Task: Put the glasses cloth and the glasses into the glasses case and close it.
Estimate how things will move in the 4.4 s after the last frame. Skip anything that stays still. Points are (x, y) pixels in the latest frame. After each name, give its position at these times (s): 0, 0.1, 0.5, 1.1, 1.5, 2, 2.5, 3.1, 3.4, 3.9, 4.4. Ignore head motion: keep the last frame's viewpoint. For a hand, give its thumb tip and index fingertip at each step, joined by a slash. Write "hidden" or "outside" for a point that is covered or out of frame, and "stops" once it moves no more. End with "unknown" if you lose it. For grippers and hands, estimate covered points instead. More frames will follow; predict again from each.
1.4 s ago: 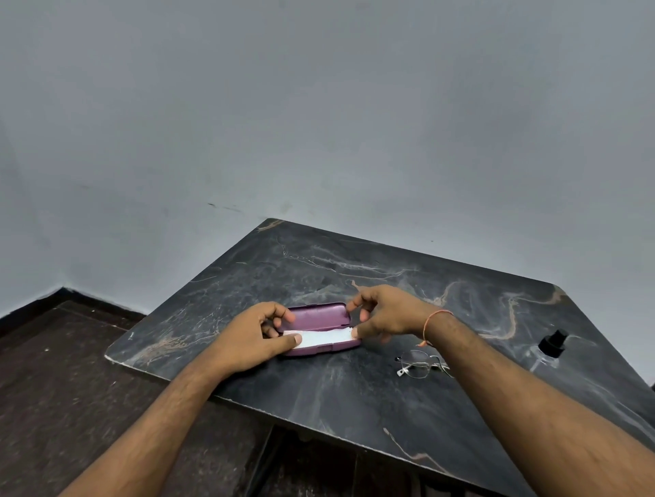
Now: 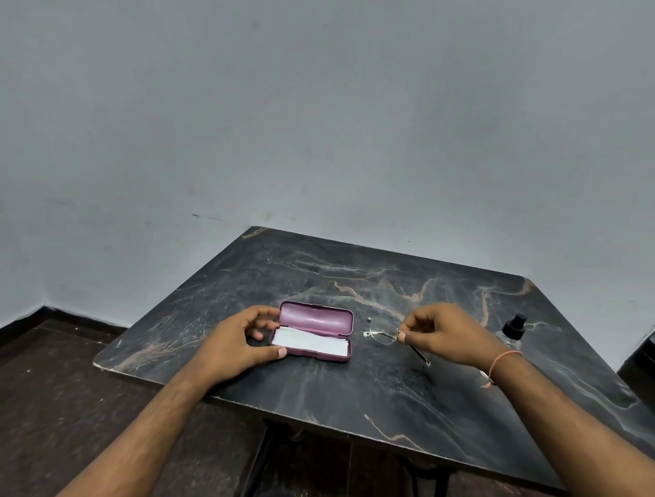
purple glasses case: (314, 332) (314, 332) (311, 332) (303, 331) (313, 333) (365, 352) (418, 368) (415, 376) (416, 379) (412, 379) (411, 379)
thin metal-framed glasses: (397, 340) (384, 334) (319, 328) (304, 343) (415, 379) (415, 379) (415, 379) (415, 379) hidden hidden hidden
left hand: (285, 355)/(281, 316) (287, 358)/(279, 307) (286, 360)/(276, 305) (287, 359)/(286, 306) (288, 357)/(282, 305) (338, 379)/(328, 317) (391, 391)/(385, 330) (393, 392)/(386, 340) (394, 396)/(382, 342) (388, 374)/(384, 349) (386, 378)/(381, 350)
right hand: (400, 337)/(403, 339) (386, 330)/(390, 332) (328, 321)/(332, 323) (312, 332)/(310, 331) (332, 310)/(329, 295) (392, 327)/(385, 320) (449, 345)/(439, 338) (447, 370)/(445, 359) (445, 392)/(445, 378) (444, 404)/(442, 385) (445, 404)/(440, 384)

